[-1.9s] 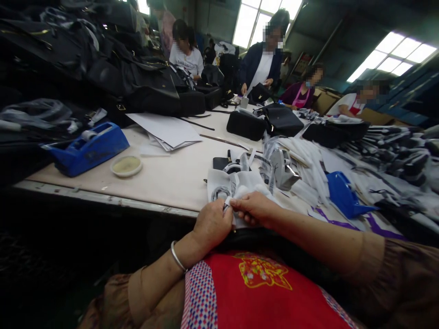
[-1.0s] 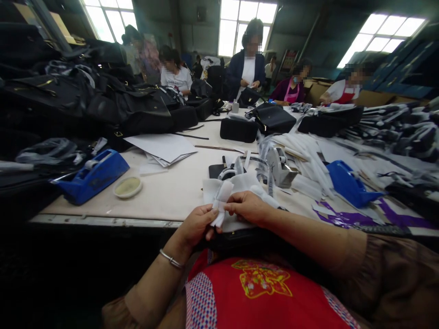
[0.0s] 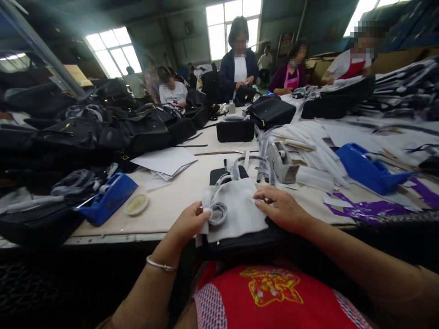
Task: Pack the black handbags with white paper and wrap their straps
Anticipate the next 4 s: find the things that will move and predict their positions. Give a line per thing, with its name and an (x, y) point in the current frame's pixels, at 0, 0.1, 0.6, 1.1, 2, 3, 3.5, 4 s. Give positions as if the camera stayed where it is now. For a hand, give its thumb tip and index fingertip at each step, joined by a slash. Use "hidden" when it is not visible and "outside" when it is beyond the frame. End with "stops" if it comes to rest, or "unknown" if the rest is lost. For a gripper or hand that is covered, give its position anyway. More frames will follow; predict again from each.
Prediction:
black handbag with white paper: (239, 218) (238, 217) (244, 210) (242, 212) (238, 215) (240, 213) hidden hidden
white-wrapped bag strap: (255, 163) (255, 163) (255, 163) (262, 159) (277, 181) (266, 176) (233, 166) (221, 159)
left hand: (212, 210)/(210, 204) (210, 208)/(204, 199) (240, 159)/(237, 162) unknown
right hand: (257, 202)/(253, 201) (261, 199)/(257, 200) (265, 187)/(261, 189) (270, 192)/(272, 179) (355, 155)/(369, 114) (323, 215)/(308, 218) (242, 181)/(247, 190) (238, 194)/(241, 201)

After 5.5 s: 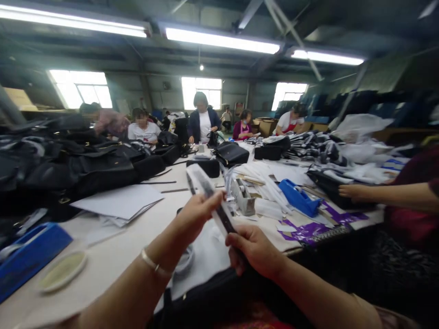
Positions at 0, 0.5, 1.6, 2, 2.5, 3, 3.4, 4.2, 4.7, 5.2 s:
white-wrapped bag strap: (209, 196) (183, 201) (206, 203) (203, 204) (199, 212) (196, 217) (194, 214) (189, 220) (197, 216) (193, 221)
left hand: (223, 191)/(226, 196) (202, 217)/(206, 213) (210, 228)/(211, 230) (211, 238)/(213, 248) (202, 233)/(199, 245) (211, 251)/(215, 254) (202, 232)/(198, 244) (193, 239)/(189, 249) unknown
right hand: (227, 234)/(229, 246) (226, 216)/(220, 233) (216, 225)/(209, 219) (208, 229)/(214, 238) (204, 249)/(210, 256) (206, 236)/(216, 244) (204, 246)/(206, 254) (203, 251)/(203, 260) (196, 234)/(212, 236) (197, 238)/(210, 242)

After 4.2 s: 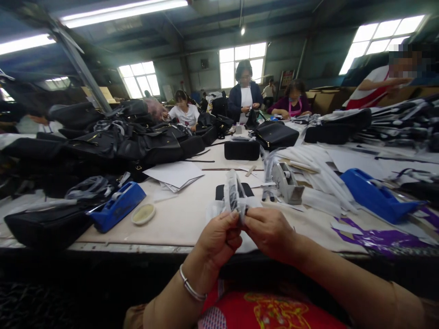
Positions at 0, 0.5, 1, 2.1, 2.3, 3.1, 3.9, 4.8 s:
black handbag with white paper: (246, 254) (246, 254) (246, 254) (246, 254) (246, 254) (246, 254) (255, 218) (244, 257)
white-wrapped bag strap: (234, 195) (243, 192) (238, 196) (246, 195) (245, 189) (241, 192) hidden (245, 231)
right hand: (248, 226)/(247, 234) (243, 209)/(258, 214) (243, 212)/(254, 219) (248, 189)/(256, 195) (247, 196)/(256, 202) (245, 197)/(254, 201) (263, 232)/(259, 220) (258, 252)/(261, 259)

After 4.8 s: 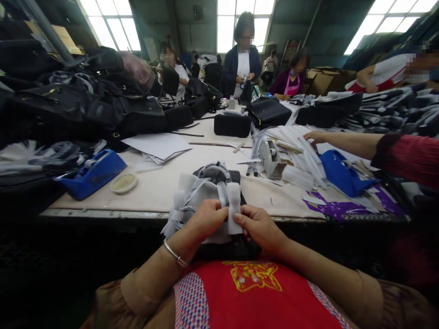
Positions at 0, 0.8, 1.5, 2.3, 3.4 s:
black handbag with white paper: (214, 215) (212, 209) (210, 211) (206, 208) (216, 204)
white-wrapped bag strap: (223, 199) (223, 199) (224, 200) (224, 192) (215, 187)
left hand: (232, 211)/(228, 220) (232, 211)/(228, 220) (232, 213)/(226, 217) (236, 201)/(235, 201) (221, 194)/(221, 202)
right hand: (233, 216)/(235, 222) (228, 200)/(230, 202) (223, 195)/(228, 190) (224, 192)/(228, 186) (240, 186)/(239, 192)

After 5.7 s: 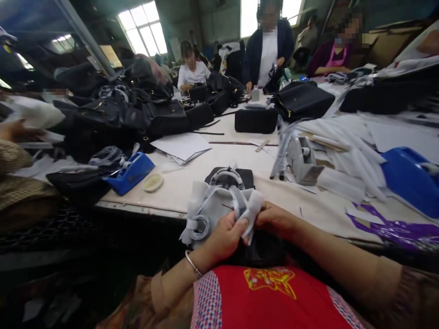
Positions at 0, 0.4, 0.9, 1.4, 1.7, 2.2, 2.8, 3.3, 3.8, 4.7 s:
black handbag with white paper: (230, 221) (224, 213) (228, 216) (232, 220) (230, 223) (227, 223) (224, 223) (227, 225) (220, 213) (218, 222)
white-wrapped bag strap: (240, 206) (240, 205) (243, 205) (245, 206) (244, 207) (241, 208) (240, 207) (236, 209) (231, 207) (230, 216)
thin brown strip: (229, 207) hidden hidden hidden (232, 210) (229, 211) (241, 212) (251, 213) (253, 216) hidden

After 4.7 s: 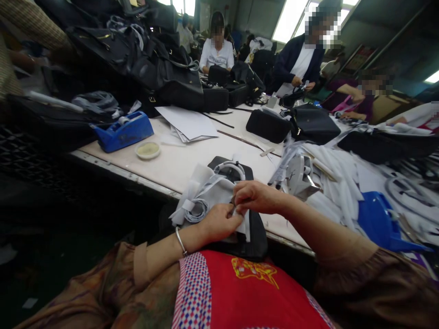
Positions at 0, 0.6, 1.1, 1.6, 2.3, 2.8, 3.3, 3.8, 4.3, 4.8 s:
black handbag with white paper: (219, 208) (218, 212) (217, 210) (217, 210) (222, 209) (226, 208) (231, 206) (229, 204) (228, 207) (224, 205)
white-wrapped bag strap: (233, 206) (232, 206) (231, 207) (232, 207) (236, 204) (238, 203) (242, 201) (242, 199) stops
piece of clear tape: hidden hidden hidden hidden hidden hidden hidden (312, 185) (278, 189) (242, 207)
left hand: (243, 216)/(236, 225) (244, 214)/(237, 226) (243, 214)/(238, 225) (243, 213)/(238, 224) (244, 217)/(240, 226) (245, 213)/(243, 221) (253, 212)/(246, 218) (253, 212)/(246, 219) (249, 211)/(246, 218) (243, 211)/(242, 218)
right hand: (235, 210)/(238, 213) (238, 209)/(226, 197) (237, 209)/(235, 213) (237, 208)/(237, 209) (250, 220)/(235, 212) (255, 227)/(240, 215) unknown

